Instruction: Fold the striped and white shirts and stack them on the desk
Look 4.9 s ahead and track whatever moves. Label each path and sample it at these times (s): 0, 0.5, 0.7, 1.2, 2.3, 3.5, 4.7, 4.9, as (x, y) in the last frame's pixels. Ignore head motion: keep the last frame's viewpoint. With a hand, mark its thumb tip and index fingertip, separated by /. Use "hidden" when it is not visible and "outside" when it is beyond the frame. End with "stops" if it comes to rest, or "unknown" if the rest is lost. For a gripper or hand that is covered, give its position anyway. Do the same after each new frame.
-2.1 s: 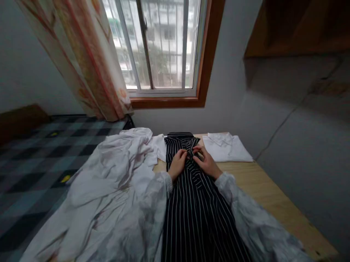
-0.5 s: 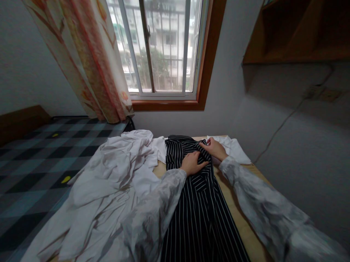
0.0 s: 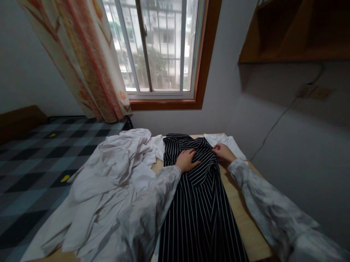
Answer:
left hand: (201, 162)/(198, 153) (195, 160)/(191, 156) (193, 160)/(189, 159) (191, 159)/(189, 158) (193, 140)/(191, 141) (188, 147)/(186, 149) (194, 170)/(189, 174) (192, 170)/(190, 173)
right hand: (212, 150)/(213, 150) (211, 158)/(214, 159) (213, 157)/(215, 158) (215, 156)/(217, 158) (194, 167)/(196, 158) (205, 169)/(205, 174) (203, 169)/(205, 172) (203, 168)/(204, 169)

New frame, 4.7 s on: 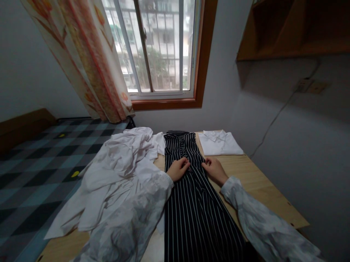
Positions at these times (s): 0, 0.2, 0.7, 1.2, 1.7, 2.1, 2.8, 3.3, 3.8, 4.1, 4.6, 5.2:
left hand: (192, 163)/(189, 167) (191, 163)/(189, 167) (177, 168)/(174, 156) (171, 160)/(173, 150) (182, 165)/(178, 152) (181, 157)/(178, 146) (196, 185)/(199, 176) (196, 186)/(203, 175) (196, 185)/(203, 176) (196, 186)/(203, 176) (194, 183)/(202, 173) (197, 189)/(205, 180)
right hand: (202, 163)/(204, 166) (202, 162)/(203, 163) (192, 167)/(189, 156) (188, 159)/(186, 151) (187, 150)/(186, 144) (192, 159)/(196, 155) (209, 157)/(207, 161) (205, 169)/(209, 168) (209, 167)/(213, 170) (214, 163)/(215, 169) (211, 170)/(217, 173) (204, 169)/(206, 171)

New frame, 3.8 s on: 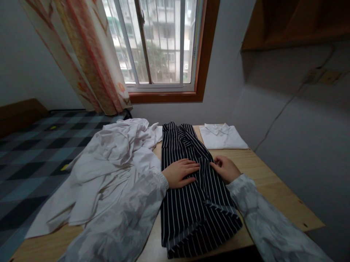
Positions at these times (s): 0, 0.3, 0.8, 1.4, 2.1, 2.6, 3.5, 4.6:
black shirt with white stripes: (193, 180) (195, 180) (195, 181) (193, 181) (188, 183) (187, 180) (186, 179) (184, 179)
left hand: (196, 181)/(204, 170) (196, 181)/(204, 171) (194, 179)/(203, 167) (197, 184)/(206, 176) (192, 173)/(189, 169) (188, 172)/(184, 165) (173, 182)/(173, 173) (169, 185)/(157, 179)
right hand: (211, 162)/(215, 165) (216, 157)/(216, 164) (213, 164)/(218, 168) (205, 163)/(207, 166) (204, 177)/(202, 177) (200, 180)/(194, 171) (195, 171)/(192, 164) (185, 191)/(184, 185)

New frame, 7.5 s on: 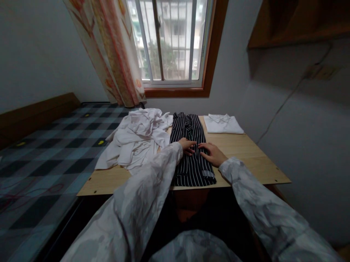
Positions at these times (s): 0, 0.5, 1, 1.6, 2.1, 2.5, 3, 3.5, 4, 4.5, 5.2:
black shirt with white stripes: (190, 147) (191, 148) (191, 148) (189, 148) (189, 148) (188, 148) (188, 148) (187, 147) (186, 148) (186, 152) (185, 152)
left hand: (200, 142)/(194, 143) (200, 135)/(194, 136) unknown
right hand: (201, 153)/(198, 149) (202, 151)/(200, 150) (203, 150)/(202, 149) (202, 149)/(200, 148) (197, 155)/(195, 148) (197, 156)/(195, 149) (196, 159)/(195, 148) (199, 140)/(203, 141) (195, 144)/(200, 148) (194, 136)/(195, 129) (192, 146)/(190, 136)

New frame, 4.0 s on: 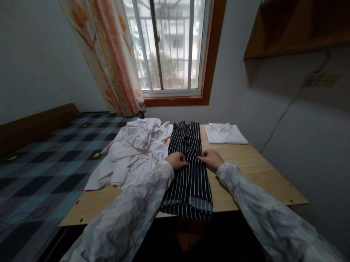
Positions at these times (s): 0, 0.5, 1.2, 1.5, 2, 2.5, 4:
left hand: (189, 165)/(183, 166) (190, 152)/(188, 141) (193, 165)/(191, 151) (194, 166)/(190, 158) (194, 141)/(191, 143) (189, 141)/(185, 143) (174, 156)/(179, 152)
right hand: (197, 157)/(203, 161) (196, 147)/(197, 140) (194, 158)/(192, 147) (196, 163)/(194, 151) (198, 148)/(197, 149) (197, 149)/(194, 143) (206, 152)/(196, 148)

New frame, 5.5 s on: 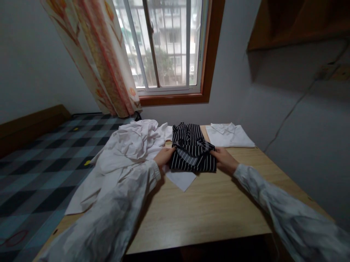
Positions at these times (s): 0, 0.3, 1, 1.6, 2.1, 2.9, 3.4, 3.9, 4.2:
left hand: (178, 148)/(176, 157) (180, 152)/(177, 149) (185, 137)/(180, 144) (180, 152)/(174, 152) (181, 154)/(178, 154) (177, 149)/(175, 151) (175, 148)/(173, 151) (183, 156)/(178, 155) (183, 158)/(181, 159)
right hand: (205, 152)/(205, 156) (199, 152)/(201, 147) (197, 146)/(199, 148) (205, 149)/(207, 150) (203, 149)/(206, 147) (200, 155)/(204, 150) (211, 149)/(216, 148) (209, 151)/(212, 148) (207, 153)/(209, 150)

